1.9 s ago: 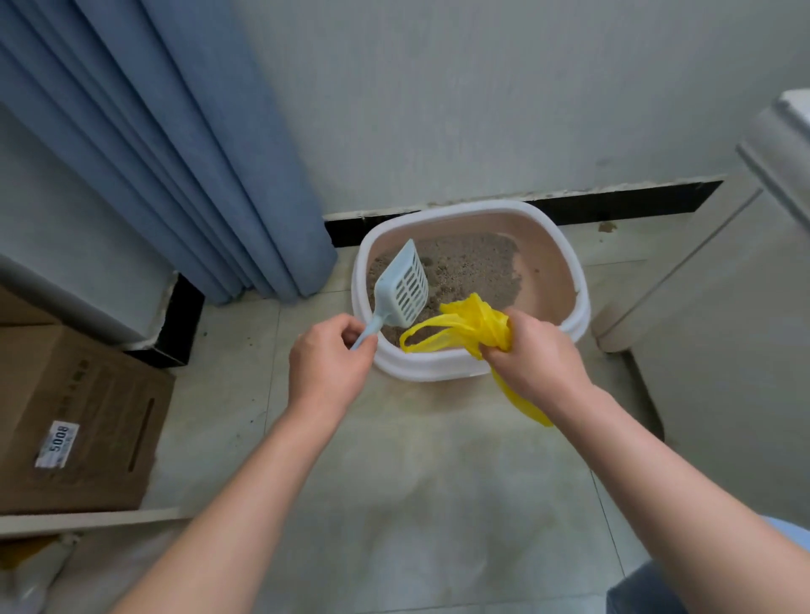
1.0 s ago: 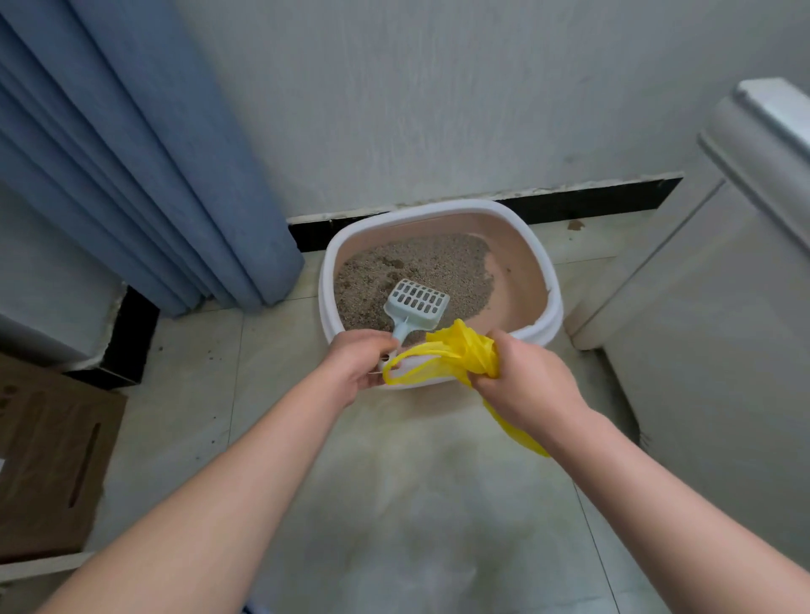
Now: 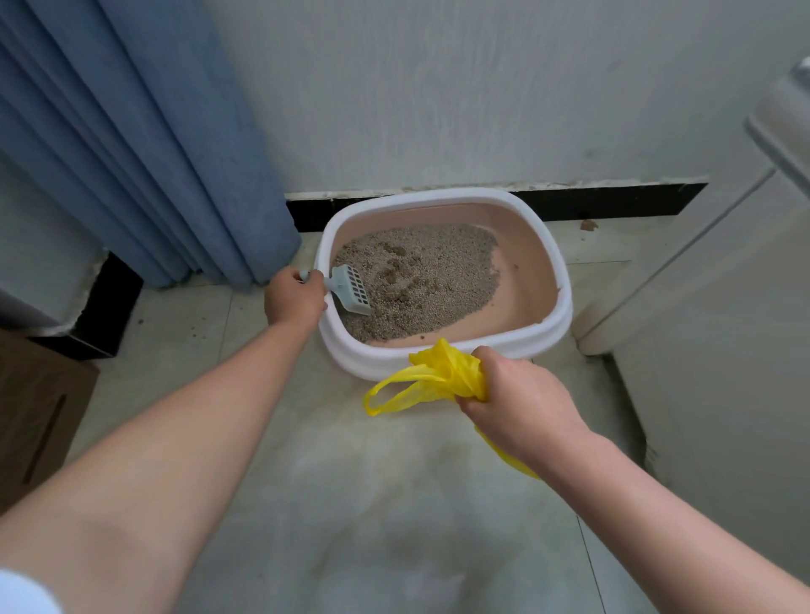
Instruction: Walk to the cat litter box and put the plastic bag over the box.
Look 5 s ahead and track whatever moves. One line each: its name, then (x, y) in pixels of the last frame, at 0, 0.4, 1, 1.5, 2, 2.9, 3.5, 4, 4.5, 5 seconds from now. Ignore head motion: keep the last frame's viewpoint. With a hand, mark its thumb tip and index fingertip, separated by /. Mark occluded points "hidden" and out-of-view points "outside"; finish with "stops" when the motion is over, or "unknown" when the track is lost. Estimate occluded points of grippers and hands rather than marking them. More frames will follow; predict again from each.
light blue litter scoop: (344, 289) (351, 296) (319, 290) stops
yellow plastic bag: (445, 379) (447, 374) (439, 312) (379, 283) (397, 322) (386, 301) (375, 306) (366, 330) (350, 313) (383, 352)
left hand: (313, 274)/(317, 285) (316, 288)/(319, 295) (292, 262)/(291, 272) (323, 278)/(331, 304) (399, 321)/(395, 310) (386, 350)/(348, 327) (396, 312)/(366, 314) (305, 310)/(318, 300) (404, 362)/(398, 310) (321, 291)/(290, 263)
right hand: (459, 388)/(476, 373) (455, 385)/(474, 370) (449, 325)/(471, 317) (376, 294)/(392, 280) (368, 347)/(386, 321) (409, 311)/(400, 312) (387, 317)/(368, 324) (407, 293)/(413, 303) (347, 307)/(363, 306) (405, 301)/(389, 296)

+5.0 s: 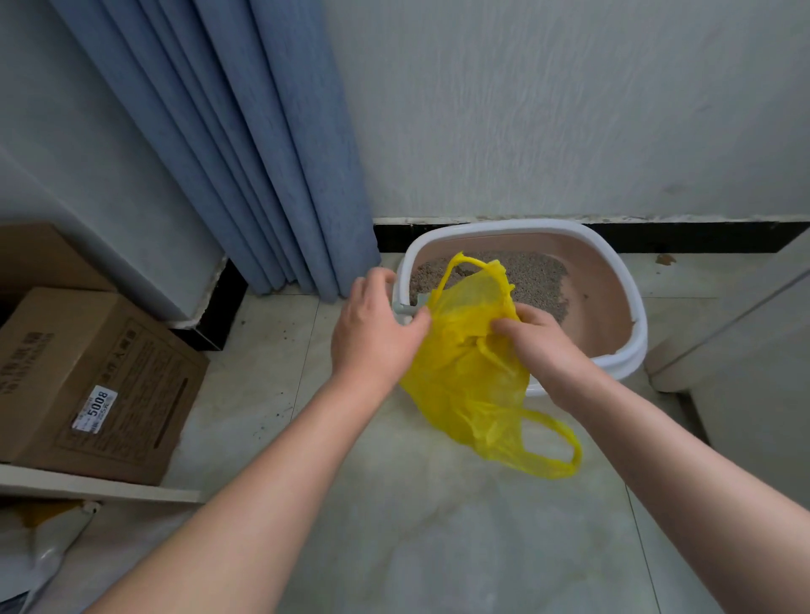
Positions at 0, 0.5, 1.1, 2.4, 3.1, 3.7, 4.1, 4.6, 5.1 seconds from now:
yellow plastic bag: (471, 367) (444, 361) (435, 339) (451, 374) (469, 391) (465, 378) (447, 389) (454, 389) (425, 383)
left hand: (423, 310)/(397, 284) (377, 314)/(387, 308) (392, 310)/(352, 293) (383, 329)/(394, 317) (421, 382)/(382, 348) (417, 350)/(427, 337) (398, 382)/(402, 357) (369, 406)/(378, 366) (343, 387)/(364, 366)
right hand: (492, 324)/(478, 318) (456, 345)/(473, 337) (478, 345)/(503, 351) (503, 358)/(513, 343) (509, 364)/(522, 339) (527, 366)/(513, 320) (516, 363)/(491, 379) (538, 394)/(525, 357) (503, 380)/(467, 330)

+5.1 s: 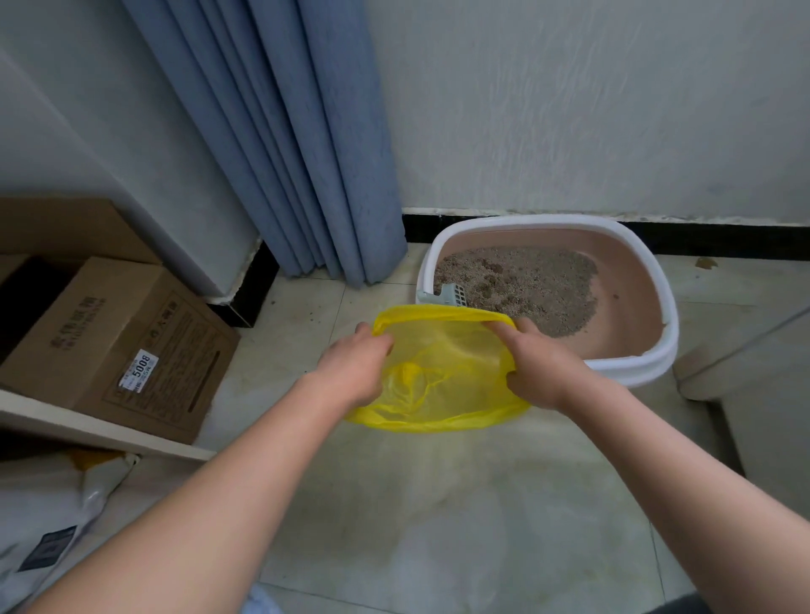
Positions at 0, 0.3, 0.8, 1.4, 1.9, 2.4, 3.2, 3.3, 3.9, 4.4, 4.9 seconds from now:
yellow plastic bag: (443, 368) (432, 350) (437, 383) (478, 438) (477, 427) (477, 426) (480, 428) (478, 429) (467, 434) stops
left hand: (363, 366)/(385, 348) (361, 344)/(369, 310) (396, 367)/(406, 349) (434, 432)/(436, 404) (435, 409)/(437, 372) (420, 414)/(429, 365) (433, 414)/(433, 367) (434, 411)/(431, 369) (428, 394)/(424, 365) (429, 380)/(420, 358) (449, 348)/(444, 342)
right hand: (520, 372)/(488, 321) (494, 356)/(481, 304) (465, 371)/(453, 350) (525, 453)/(522, 414) (509, 438)/(520, 393) (521, 443)/(531, 386) (520, 440)/(536, 404) (519, 444)/(533, 406) (507, 400)/(519, 390) (501, 397)/(507, 375) (507, 368)/(508, 362)

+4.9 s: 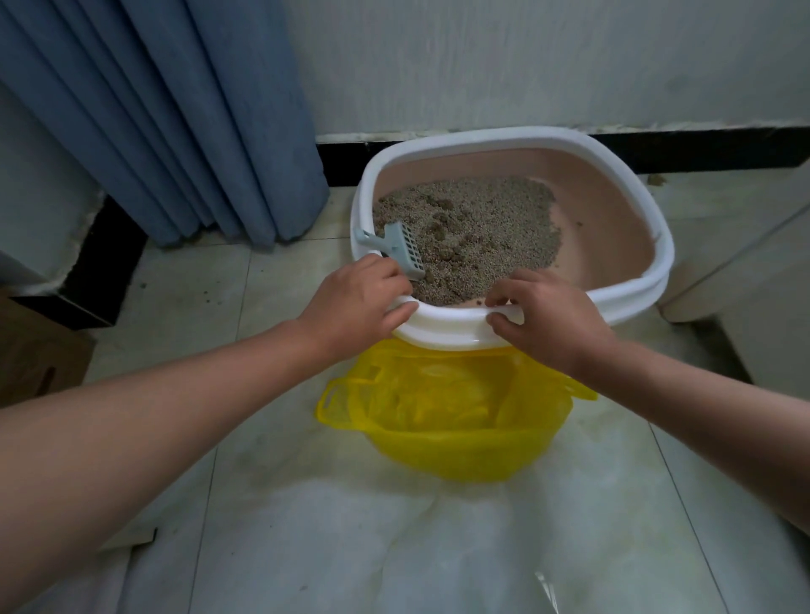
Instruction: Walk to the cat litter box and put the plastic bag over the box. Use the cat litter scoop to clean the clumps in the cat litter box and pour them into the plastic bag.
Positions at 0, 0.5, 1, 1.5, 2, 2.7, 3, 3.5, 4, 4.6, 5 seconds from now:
light blue litter scoop: (396, 248) (396, 248) (396, 248) (396, 248) (396, 248) (382, 246) (381, 237) (417, 240) (459, 259) (495, 282) (475, 297)
left hand: (414, 301)/(404, 296) (421, 313)/(404, 299) (401, 319)/(392, 302) (401, 322)/(390, 302) (401, 321)/(393, 302) (389, 315)/(382, 295) (390, 316)/(381, 295) (390, 313)/(381, 295) (408, 320)/(384, 296) stops
right hand: (493, 316)/(493, 309) (494, 321)/(491, 312) (479, 331)/(478, 322) (539, 329)/(542, 318) (535, 328)/(537, 316) (375, 242)/(375, 221) (345, 238)/(355, 229) (411, 184)/(405, 191) (511, 252)/(511, 270) (545, 272)/(548, 292) (517, 293)/(510, 311)

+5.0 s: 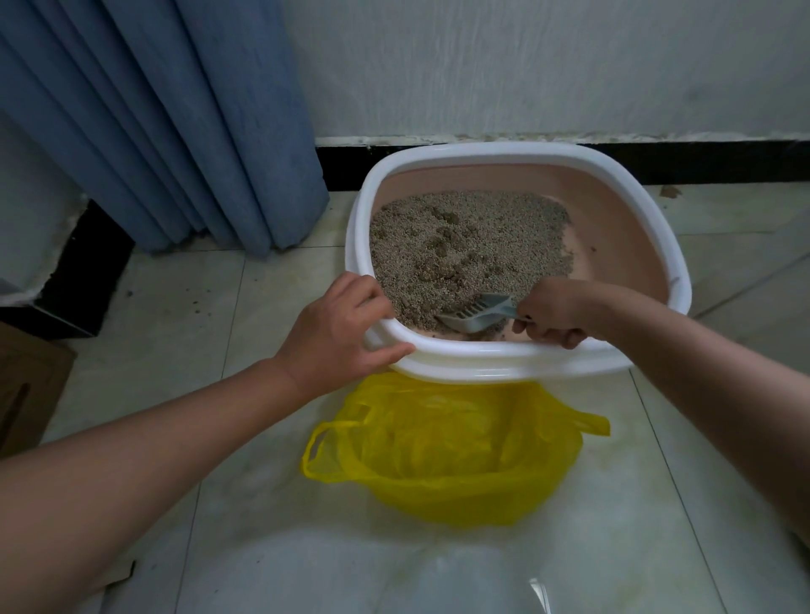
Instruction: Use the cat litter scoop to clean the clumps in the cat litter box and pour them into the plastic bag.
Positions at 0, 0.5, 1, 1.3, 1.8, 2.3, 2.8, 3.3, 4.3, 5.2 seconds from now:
light blue litter scoop: (481, 314) (440, 277) (438, 238) (439, 233) (432, 235) (467, 270) (490, 273) (461, 345) (469, 457) (462, 492)
yellow plastic bag: (454, 447) (454, 447) (454, 447) (454, 447) (454, 447) (454, 447) (454, 447) (454, 447) (448, 473) (444, 489)
left hand: (409, 344)/(385, 320) (405, 343)/(386, 320) (405, 341)/(385, 319) (405, 340)/(383, 318) (406, 340)/(384, 317) (408, 343)/(388, 320) (408, 343)/(389, 321) (380, 363)/(381, 320) (354, 430)/(320, 447) (356, 429)/(316, 451)
right hand: (527, 314)/(520, 334) (465, 308)/(459, 318) (462, 279)/(459, 287) (456, 253)/(449, 270) (463, 249)/(482, 278) (505, 275)/(529, 312) (534, 284)/(551, 323) (515, 354)/(545, 389) (513, 455)/(551, 489) (506, 476)/(551, 509)

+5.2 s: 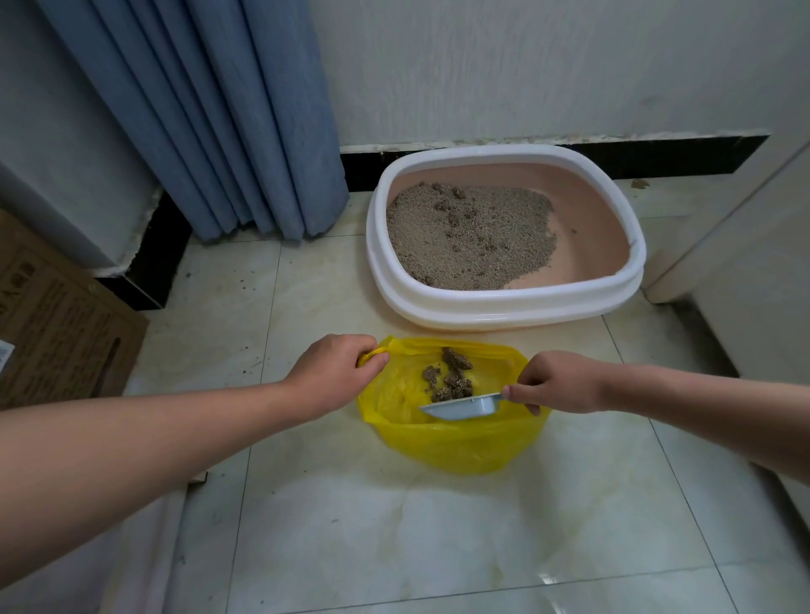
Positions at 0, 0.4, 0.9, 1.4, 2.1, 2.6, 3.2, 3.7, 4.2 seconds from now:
light blue litter scoop: (467, 405) (487, 431) (480, 380) (485, 320) (471, 280) (427, 270) (421, 244) (487, 250) (484, 258)
yellow plastic bag: (453, 405) (463, 416) stops
left hand: (383, 353)/(354, 368) (393, 360)/(361, 370) (397, 356)/(381, 354) (407, 312)/(401, 304) (419, 294)/(408, 278) stops
right hand: (501, 388)/(537, 412) (518, 405)/(559, 428) (520, 371)/(566, 368) (530, 323)/(563, 338) (484, 279)/(500, 280) (426, 274)/(441, 282) (434, 253)/(433, 266) (510, 258)/(516, 276) (496, 258)/(515, 269)

